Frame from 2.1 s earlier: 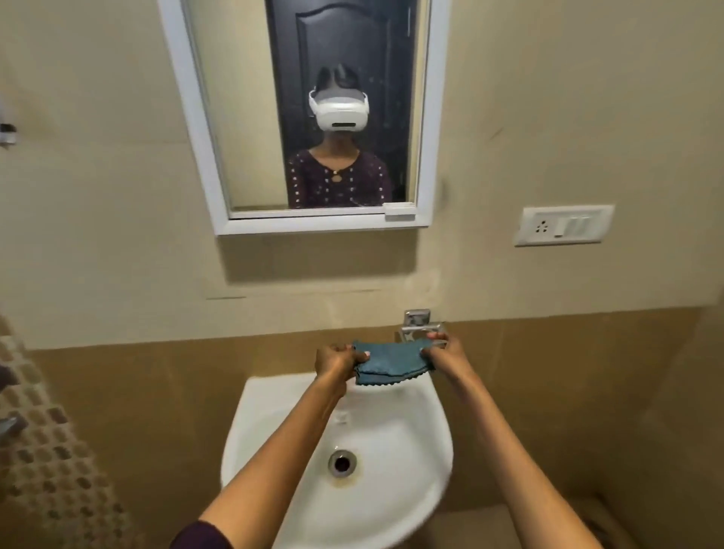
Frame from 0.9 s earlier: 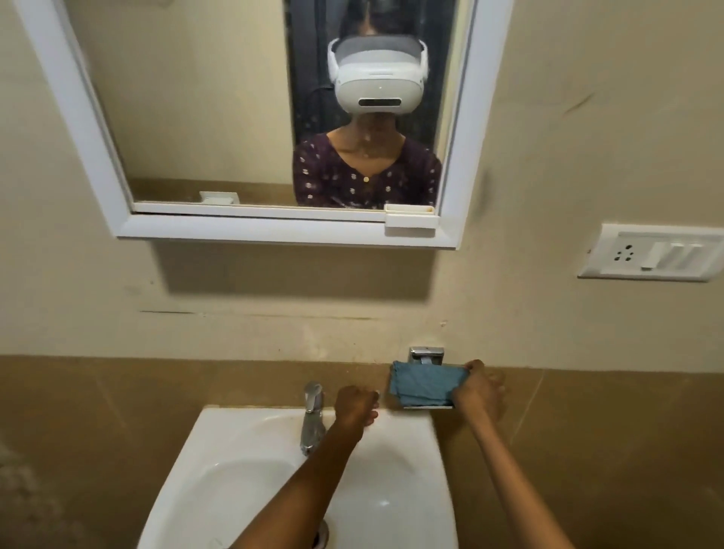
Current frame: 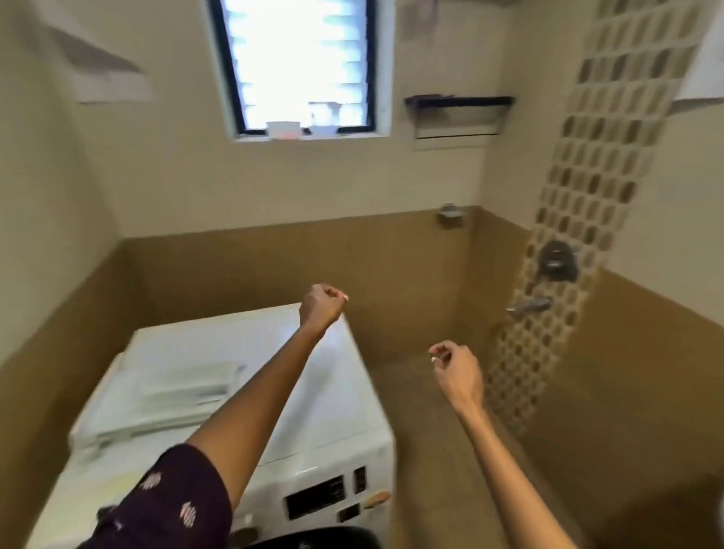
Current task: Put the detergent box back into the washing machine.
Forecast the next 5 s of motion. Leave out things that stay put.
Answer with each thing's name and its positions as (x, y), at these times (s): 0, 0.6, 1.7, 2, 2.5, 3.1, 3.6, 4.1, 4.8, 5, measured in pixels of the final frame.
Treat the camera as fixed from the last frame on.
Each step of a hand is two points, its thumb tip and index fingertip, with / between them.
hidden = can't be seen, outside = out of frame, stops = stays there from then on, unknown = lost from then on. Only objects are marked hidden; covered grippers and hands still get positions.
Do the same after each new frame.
white detergent drawer: (164, 398) (164, 398) (152, 419) (118, 448) outside outside outside outside outside outside
left hand: (342, 299)/(346, 303) (83, 354)/(88, 354) (91, 413)/(70, 433) (43, 470)/(9, 482) outside outside outside outside outside outside
right hand: (439, 364)/(428, 355) (202, 410)/(212, 434) (192, 402)/(188, 417) (154, 442)/(162, 422) outside outside outside outside outside/(122, 547) outside/(136, 500)

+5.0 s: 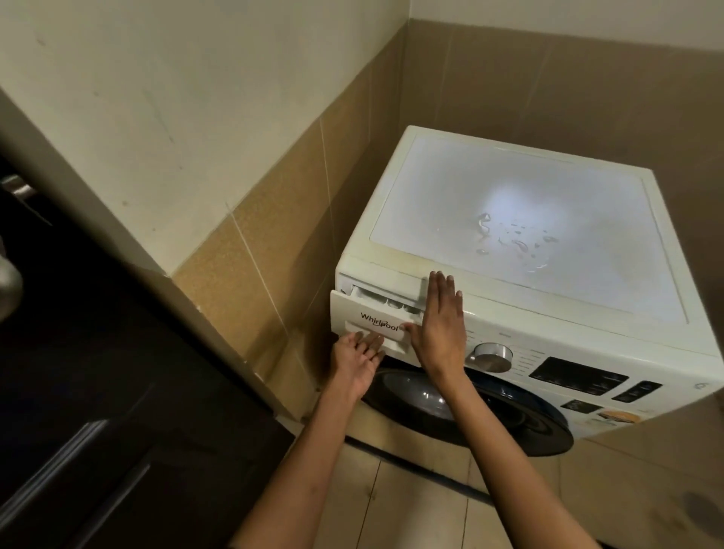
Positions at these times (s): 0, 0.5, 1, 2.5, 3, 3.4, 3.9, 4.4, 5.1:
white detergent drawer: (377, 324) (384, 312) (382, 328) (386, 315) (377, 334) (380, 324) (386, 311) (379, 312) (379, 312)
left hand: (355, 338)/(365, 333) (365, 314)/(375, 314) (367, 328)/(372, 331) (377, 305)/(378, 310) (363, 342)/(367, 344) (368, 318)/(370, 319) (377, 301)/(380, 310) (456, 260)/(456, 263) outside
right hand: (405, 332)/(434, 279) (423, 273)/(426, 246) (429, 274)/(425, 252) (429, 275)/(422, 253) (430, 275)/(422, 254) (428, 275)/(421, 254) (429, 275)/(422, 252) (532, 251)/(512, 239) outside

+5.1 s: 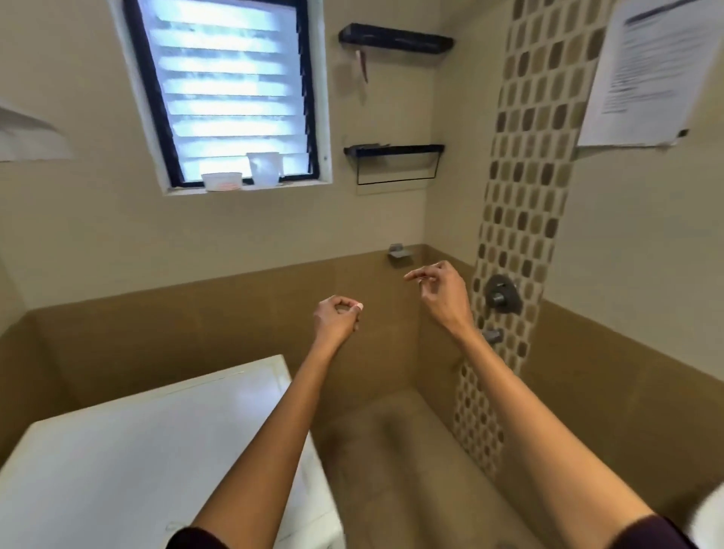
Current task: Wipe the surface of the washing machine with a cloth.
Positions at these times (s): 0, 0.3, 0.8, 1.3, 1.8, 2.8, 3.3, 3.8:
maroon and white checkered cloth: (371, 145) (371, 145) (371, 145) (371, 145) (369, 147) (345, 207) (354, 288) (337, 375)
left hand: (358, 307)/(360, 309) (395, 257)/(397, 257) (387, 207)/(388, 209) (372, 178)/(373, 181) (365, 175)/(365, 178) (328, 201)/(337, 205) (343, 271)/(339, 271) (318, 331)/(334, 331)
right hand: (426, 281)/(407, 277) (464, 242)/(450, 239) (430, 202)/(421, 200) (404, 150)/(404, 154) (384, 142)/(392, 143) (357, 174)/(352, 180) (369, 251)/(364, 251) (344, 297)/(337, 284)

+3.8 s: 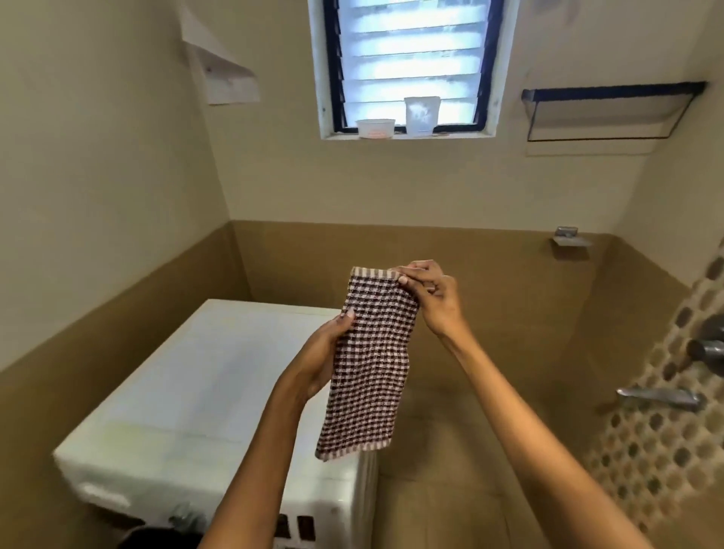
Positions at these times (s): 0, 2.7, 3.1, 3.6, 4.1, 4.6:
maroon and white checkered cloth: (369, 362) (113, 475) (117, 530) (135, 527) (135, 518) (103, 518)
left hand: (348, 310)/(372, 315) (59, 443)/(58, 435) (86, 436)/(92, 431) (87, 440)/(91, 430) (85, 436)/(92, 429) (77, 434)/(93, 427)
right hand: (399, 280)/(398, 263) (36, 469)/(100, 437) (118, 527)/(131, 509) (95, 536)/(123, 518) (95, 525)/(112, 521) (90, 507)/(116, 494)

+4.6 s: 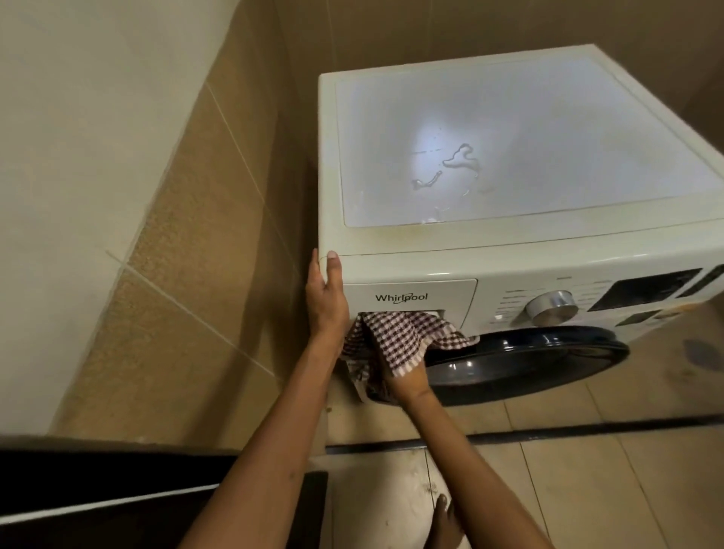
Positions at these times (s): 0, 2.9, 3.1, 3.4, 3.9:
maroon and white checkered cloth: (402, 340) hidden (464, 257) (462, 250) (446, 259)
left hand: (330, 252)/(321, 249) (369, 236)/(374, 227) (396, 233)/(405, 222) (414, 246)/(394, 211) (382, 225)/(392, 211)

